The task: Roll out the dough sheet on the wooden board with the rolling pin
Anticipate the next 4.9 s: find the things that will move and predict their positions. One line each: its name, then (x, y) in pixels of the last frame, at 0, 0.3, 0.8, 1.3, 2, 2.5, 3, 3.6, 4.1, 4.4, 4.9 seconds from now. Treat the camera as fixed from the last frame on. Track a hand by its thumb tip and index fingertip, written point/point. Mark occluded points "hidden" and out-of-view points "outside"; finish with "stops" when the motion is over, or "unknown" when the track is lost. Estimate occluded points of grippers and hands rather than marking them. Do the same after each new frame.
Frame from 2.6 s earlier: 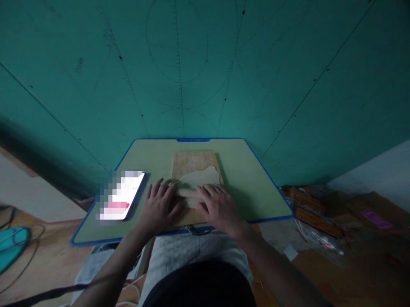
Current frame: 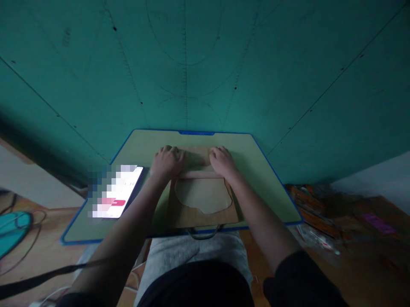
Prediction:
wooden rolling pin: (192, 175) (192, 175) (195, 195) (197, 176) (197, 181) (197, 176) (196, 168) (196, 193) (197, 178) (197, 184) (197, 183)
left hand: (184, 153)/(179, 154) (183, 153)/(176, 151) (192, 195)/(185, 180) (191, 161)/(186, 160) (189, 175)/(182, 168) (192, 162)/(186, 160) (189, 151)/(187, 150) (199, 204)/(188, 184) (200, 171)/(193, 164) (202, 182)/(197, 173) (204, 181)/(199, 175)
right hand: (213, 153)/(209, 154) (213, 154)/(211, 154) (214, 192)/(213, 180) (214, 159)/(215, 155) (216, 173)/(217, 167) (216, 161)/(216, 159) (215, 150)/(215, 149) (213, 199)/(214, 179) (210, 168)/(209, 162) (210, 178)/(207, 172) (204, 176)/(203, 167)

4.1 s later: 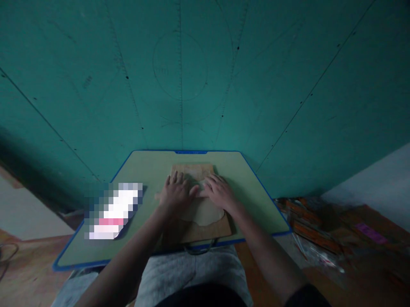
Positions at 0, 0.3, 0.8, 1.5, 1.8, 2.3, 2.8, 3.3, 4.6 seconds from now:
wooden rolling pin: (192, 194) (192, 201) (192, 200) (192, 203) (192, 199) (192, 204) (192, 209) (192, 202) (192, 218)
left hand: (195, 188)/(188, 181) (197, 198)/(192, 190) (199, 197)/(194, 192) (197, 211)/(195, 201) (199, 203)/(198, 185) (201, 215)/(202, 193) (200, 220)/(203, 199) (201, 214)/(201, 188) (205, 231)/(204, 206)
right hand: (204, 185)/(204, 179) (204, 194)/(202, 188) (199, 193)/(198, 184) (199, 208)/(198, 192) (196, 201)/(195, 184) (200, 212)/(194, 192) (200, 216)/(196, 195) (196, 207)/(196, 187) (202, 221)/(199, 203)

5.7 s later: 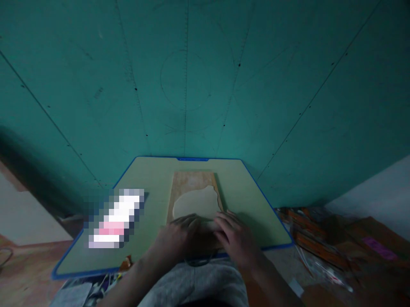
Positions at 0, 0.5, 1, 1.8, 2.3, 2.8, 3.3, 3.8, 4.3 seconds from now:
wooden rolling pin: (201, 227) (198, 216) (199, 224) (198, 218) (199, 225) (198, 217) (199, 222) (198, 214) (199, 228)
left hand: (192, 234)/(202, 223) (198, 216)/(201, 208) (196, 227)/(201, 213) (199, 212)/(199, 212) (199, 222)/(198, 214) (199, 210)/(199, 210) (202, 217)/(200, 209) (198, 209)/(199, 205) (198, 231)/(199, 221)
right hand: (217, 229)/(209, 221) (199, 207)/(196, 201) (201, 222)/(199, 209) (200, 205)/(200, 198) (202, 217)/(201, 208) (200, 203)/(199, 200) (202, 211)/(201, 205) (200, 205)/(199, 198) (203, 230)/(203, 216)

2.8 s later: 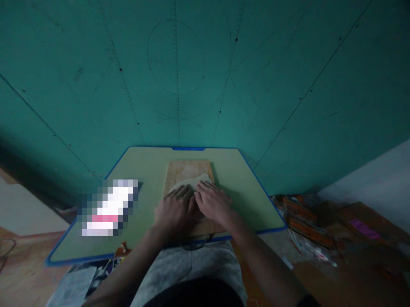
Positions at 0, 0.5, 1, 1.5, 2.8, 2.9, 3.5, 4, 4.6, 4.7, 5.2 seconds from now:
wooden rolling pin: (194, 206) (195, 211) (194, 203) (194, 216) (194, 220) (194, 219) (194, 213) (193, 219) (194, 219) stops
left hand: (195, 199)/(195, 199) (197, 206)/(196, 198) (194, 199)/(195, 195) (193, 219)/(195, 209) (196, 225)/(198, 210) (196, 226)/(198, 210) (199, 212)/(196, 202) (193, 235)/(196, 211) (194, 231)/(194, 211) (194, 231)/(194, 210) (195, 226)/(192, 203)
right hand: (195, 192)/(195, 189) (198, 200)/(197, 195) (195, 195)/(195, 188) (198, 218)/(199, 205) (197, 218)/(197, 203) (197, 218)/(196, 204) (193, 197)/(192, 190) (193, 215)/(188, 203) (193, 217)/(189, 206) (195, 222)/(190, 209) (189, 223)/(185, 202)

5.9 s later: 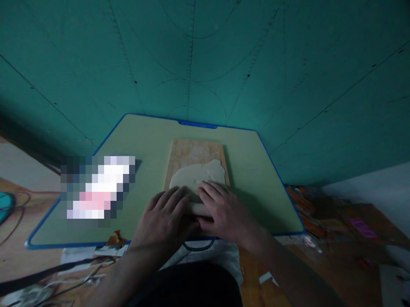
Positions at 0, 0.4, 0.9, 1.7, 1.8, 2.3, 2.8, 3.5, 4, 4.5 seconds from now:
wooden rolling pin: (199, 209) (198, 208) (198, 207) (199, 187) (201, 181) (200, 185) (203, 182) (203, 184) (203, 180) (204, 179)
left hand: (196, 217)/(193, 197) (187, 216)/(193, 194) (185, 214)/(193, 195) (194, 172)/(189, 169) (191, 160)/(188, 158) (192, 169)/(188, 166) (198, 171)/(192, 166) (208, 185)/(199, 176) (207, 182)/(197, 168) (206, 177)/(196, 167)
right hand: (197, 215)/(195, 192) (187, 217)/(186, 190) (188, 214)/(185, 192) (216, 163)/(215, 152) (218, 155)/(215, 151) (220, 175)/(217, 163) (221, 187)/(218, 171) (224, 197)/(221, 176) (222, 187)/(218, 171) (230, 182)/(220, 171)

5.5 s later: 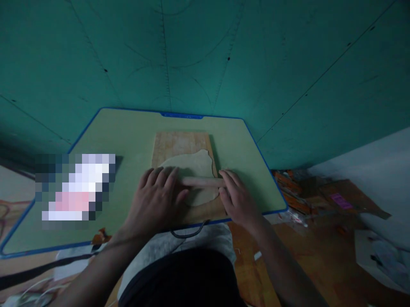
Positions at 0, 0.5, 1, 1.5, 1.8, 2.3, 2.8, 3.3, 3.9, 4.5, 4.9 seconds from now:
wooden rolling pin: (191, 182) (190, 187) (189, 189) (189, 191) (188, 198) (188, 197) (188, 199) (199, 199) (207, 202) (220, 211) (199, 200)
left hand: (187, 192)/(180, 174) (185, 202)/(177, 179) (187, 205)/(176, 181) (186, 210)/(175, 183) (184, 222)/(173, 189) (185, 223)/(172, 189) (166, 224)/(170, 198) (182, 243)/(193, 214) (187, 245)/(211, 223) (219, 261)/(232, 246) (155, 225)/(191, 205)
right hand: (222, 189)/(216, 171) (221, 198)/(218, 176) (219, 201)/(220, 177) (219, 206)/(221, 180) (219, 215)/(223, 187) (218, 215)/(223, 187) (220, 212)/(222, 186) (208, 161)/(205, 160) (215, 171)/(212, 156) (234, 183)/(227, 168) (221, 176)/(214, 164)

